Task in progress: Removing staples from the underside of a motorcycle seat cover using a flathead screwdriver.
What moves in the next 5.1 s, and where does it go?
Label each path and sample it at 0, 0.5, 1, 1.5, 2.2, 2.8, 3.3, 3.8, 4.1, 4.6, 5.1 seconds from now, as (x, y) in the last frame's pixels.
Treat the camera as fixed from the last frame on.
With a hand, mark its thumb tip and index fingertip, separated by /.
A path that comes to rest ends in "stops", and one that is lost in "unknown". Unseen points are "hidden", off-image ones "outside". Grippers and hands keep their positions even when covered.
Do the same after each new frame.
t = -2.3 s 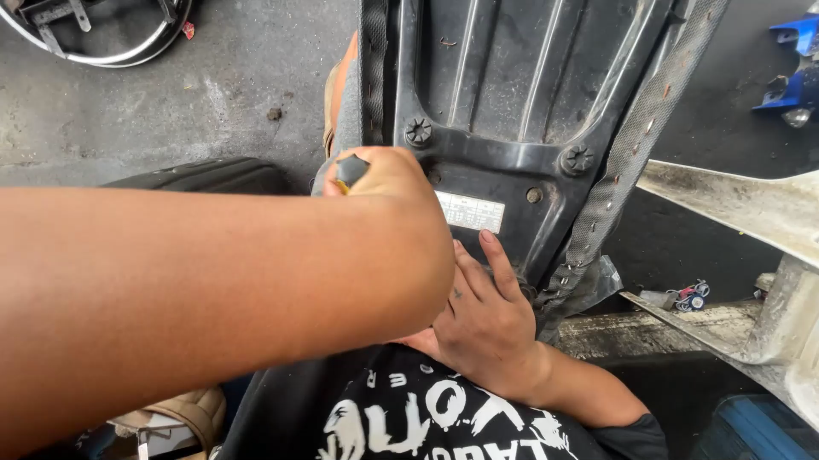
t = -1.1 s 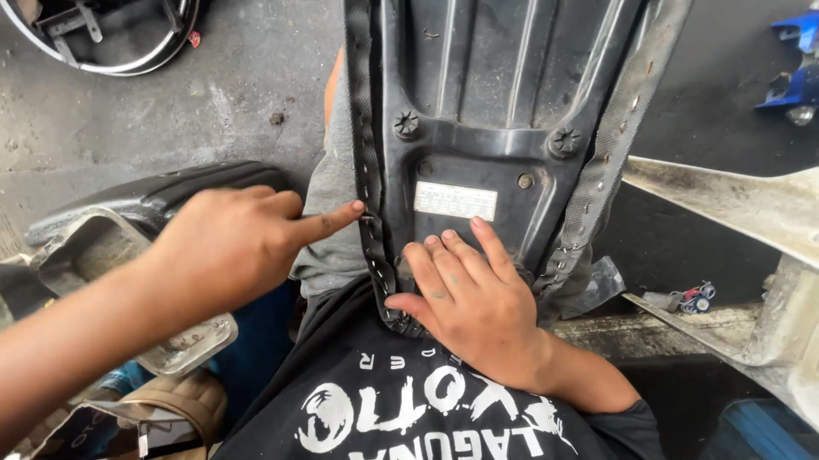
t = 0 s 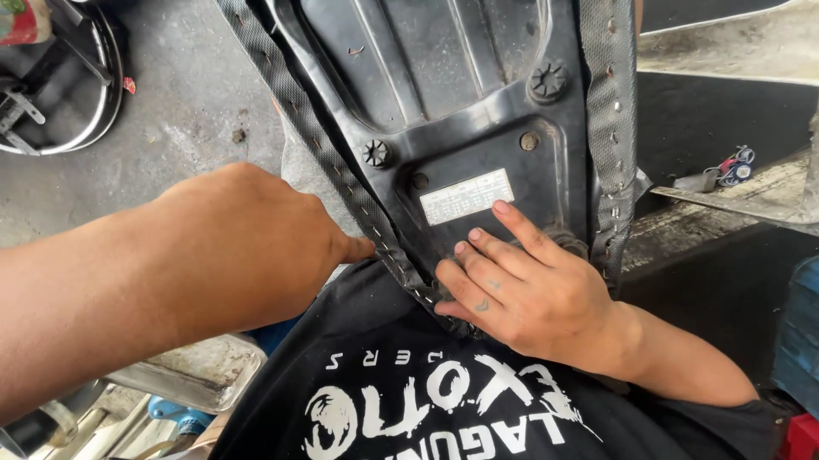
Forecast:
black motorcycle seat: (454, 109) (453, 108) (441, 115) (425, 119) (433, 106) (432, 107) stops
yellow-handled flathead screwdriver: hidden hidden hidden (370, 271) (370, 278) (368, 267) (367, 259) (363, 253) (361, 250) (366, 261) (350, 254)
left hand: (288, 241)/(373, 246) (303, 290)/(329, 286) (323, 271)/(338, 286) (343, 312)/(380, 253) (333, 318)/(375, 261) (325, 258)/(338, 269) (340, 297)/(372, 247) (270, 282)/(362, 223) (313, 303)/(364, 227) (298, 312)/(358, 254) (327, 297)/(358, 243)
right hand: (424, 306)/(447, 266) (433, 293)/(452, 258) (428, 302)/(451, 266) (434, 295)/(452, 257) (436, 294)/(453, 258) (439, 290)/(456, 254) (437, 286)/(455, 253) (438, 294)/(454, 256) (436, 285)/(455, 249) (434, 292)/(449, 256) (425, 294)/(445, 251)

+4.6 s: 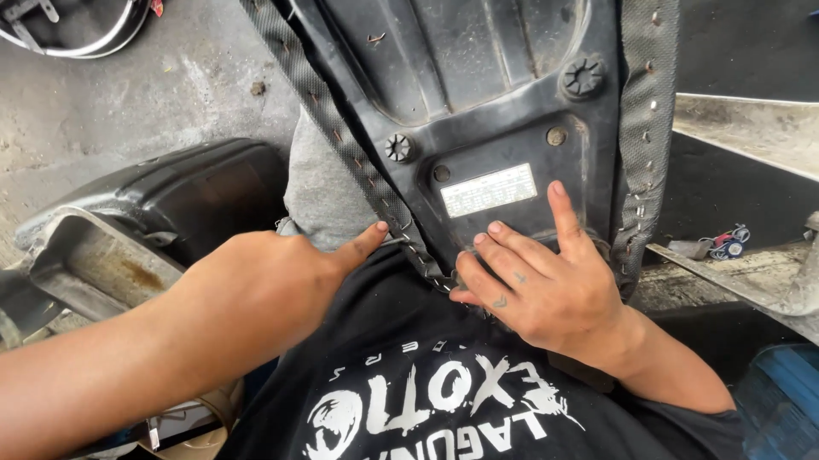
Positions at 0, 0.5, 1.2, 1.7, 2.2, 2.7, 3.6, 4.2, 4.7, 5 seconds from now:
black motorcycle seat: (479, 109) (481, 108) (475, 108) (449, 110) (461, 83) (484, 81) (463, 90) (469, 93) (473, 92) (473, 98)
yellow-handled flathead screwdriver: (377, 244) (357, 235) (384, 261) hidden hidden hidden (365, 211) (343, 206) (339, 200) (337, 196)
left hand: (297, 279)/(371, 235) (324, 272)/(368, 226) (328, 295)/(382, 243) outside (255, 91)/(278, 80) (275, 197)/(347, 193) (284, 219)/(318, 221) (287, 246)/(337, 196) (288, 240)/(327, 225) (283, 241)/(330, 187)
right hand: (441, 291)/(465, 259) (432, 290)/(462, 252) (435, 298)/(460, 261) (427, 316)/(453, 279) (429, 308)/(454, 272) (445, 301)/(472, 270) (442, 298)/(470, 270) (443, 298)/(470, 265) (442, 285)/(468, 257) (439, 294)/(467, 259)

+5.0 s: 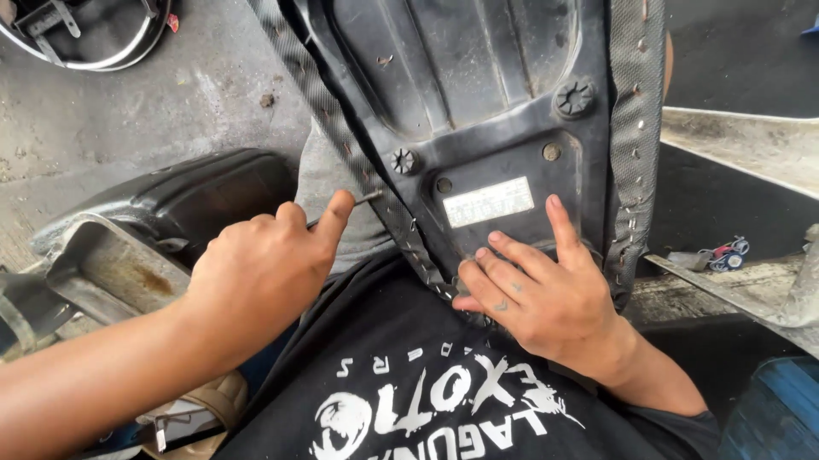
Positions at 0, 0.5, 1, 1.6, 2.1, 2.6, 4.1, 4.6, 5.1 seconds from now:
black motorcycle seat: (473, 118) (475, 112) (472, 113) (469, 116) (471, 117) (463, 102) (397, 69) (456, 81) (467, 94)
yellow-handled flathead screwdriver: (346, 207) (352, 203) (345, 178) (348, 181) (351, 184) (173, 194) (284, 138) (346, 185) (245, 185)
left hand: (294, 249)/(340, 199) (300, 252)/(343, 198) (264, 243)/(296, 237) (242, 252)/(296, 231) (242, 239)/(291, 223) (253, 206)/(210, 211) (292, 161)/(300, 164) (234, 193)/(352, 166) (311, 256)/(354, 227)
right hand: (442, 300)/(468, 267) (438, 302)/(463, 267) (440, 303)/(463, 270) (444, 303)/(463, 271) (444, 300)/(464, 266) (442, 302)/(459, 272) (428, 306)/(414, 236) (433, 291)/(435, 153) (443, 278)/(437, 150)

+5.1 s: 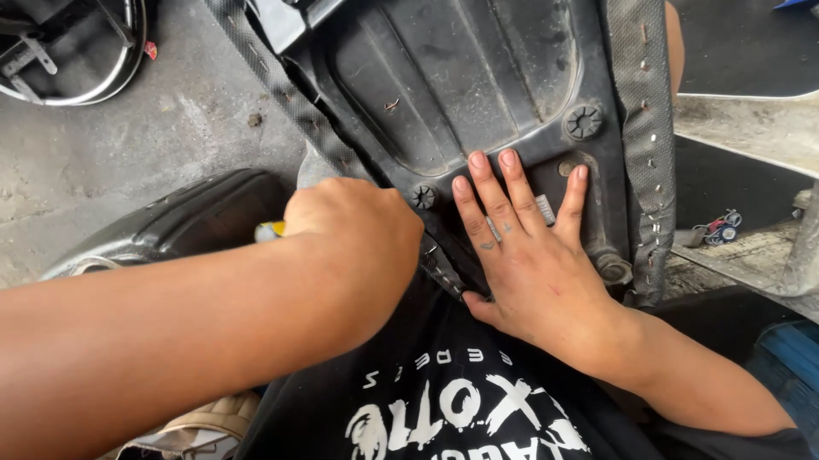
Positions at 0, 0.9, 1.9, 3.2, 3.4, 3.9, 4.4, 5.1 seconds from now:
black motorcycle seat: (480, 120) (471, 116) (464, 119) (475, 118) (472, 112) (458, 115) stops
yellow-handled flathead screwdriver: (273, 231) (367, 212) (206, 248) (350, 195) (356, 202) (182, 235) (334, 193) (274, 233)
left hand: (344, 295)/(379, 258) (291, 262)/(363, 202) (303, 263)/(343, 237) (313, 246)/(352, 183) (277, 249)/(351, 185) (274, 251)/(325, 231) (297, 237)/(331, 185) (306, 242)/(346, 221)

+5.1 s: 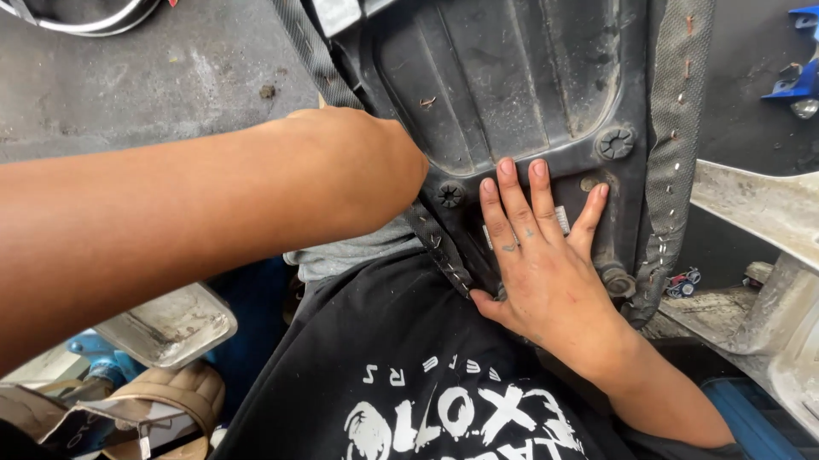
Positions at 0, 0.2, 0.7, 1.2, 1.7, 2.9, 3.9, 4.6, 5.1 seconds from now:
black motorcycle seat: (512, 123) (514, 126) (514, 131) (507, 123) (522, 117) (503, 109) (513, 107) (516, 104) (497, 83)
yellow-handled flathead screwdriver: (302, 202) (282, 210) (233, 230) hidden hidden (306, 129) (343, 167) (350, 149) (343, 159)
left hand: (344, 213)/(380, 202) (344, 254)/(394, 215) (305, 230)/(383, 168) (292, 186)/(369, 145) (370, 166)/(385, 154) (289, 180)/(302, 129) (283, 202)/(338, 147) (287, 194)/(347, 138) (292, 217)/(336, 140)
right hand: (471, 296)/(485, 183) (474, 296)/(486, 185) (469, 303)/(486, 189) (471, 305)/(493, 191) (475, 295)/(491, 182) (468, 306)/(485, 188) (466, 303)/(487, 185) (459, 300)/(485, 180) (459, 307)/(477, 185)

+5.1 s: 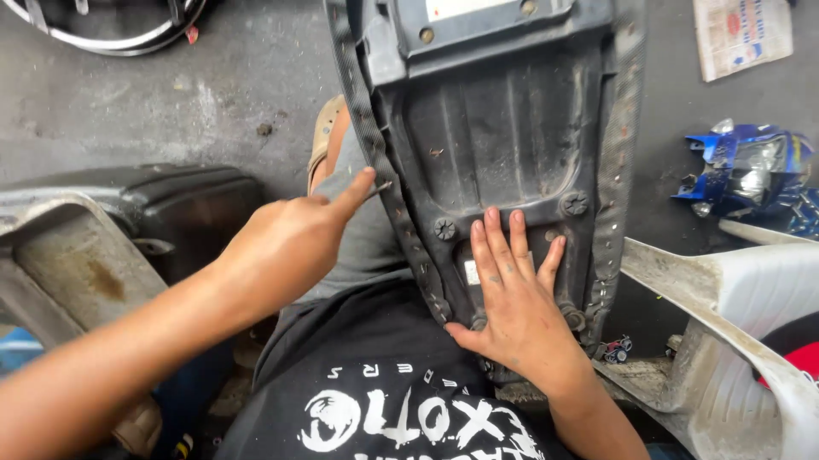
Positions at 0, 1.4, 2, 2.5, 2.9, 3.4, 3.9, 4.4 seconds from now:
black motorcycle seat: (496, 153) (460, 171) (481, 192) (554, 188) (542, 187) (588, 220) (590, 230) (588, 232)
yellow-handled flathead screwdriver: (371, 192) (333, 119) (333, 110) (333, 98) (334, 85) (355, 227) (370, 226) (466, 285)
left hand: (317, 234)/(369, 175) (316, 2)/outside outside (362, 93)/(379, 71) (331, 117)/(359, 78) (439, 267)/(445, 273) (447, 273)/(439, 298) (406, 286)/(476, 259)
right hand: (445, 334)/(477, 225) (431, 45)/outside (357, 73)/outside (496, 320)/(582, 300) (494, 306)/(554, 292) (500, 315)/(561, 291) (507, 319)/(566, 294) (511, 323)/(560, 295)

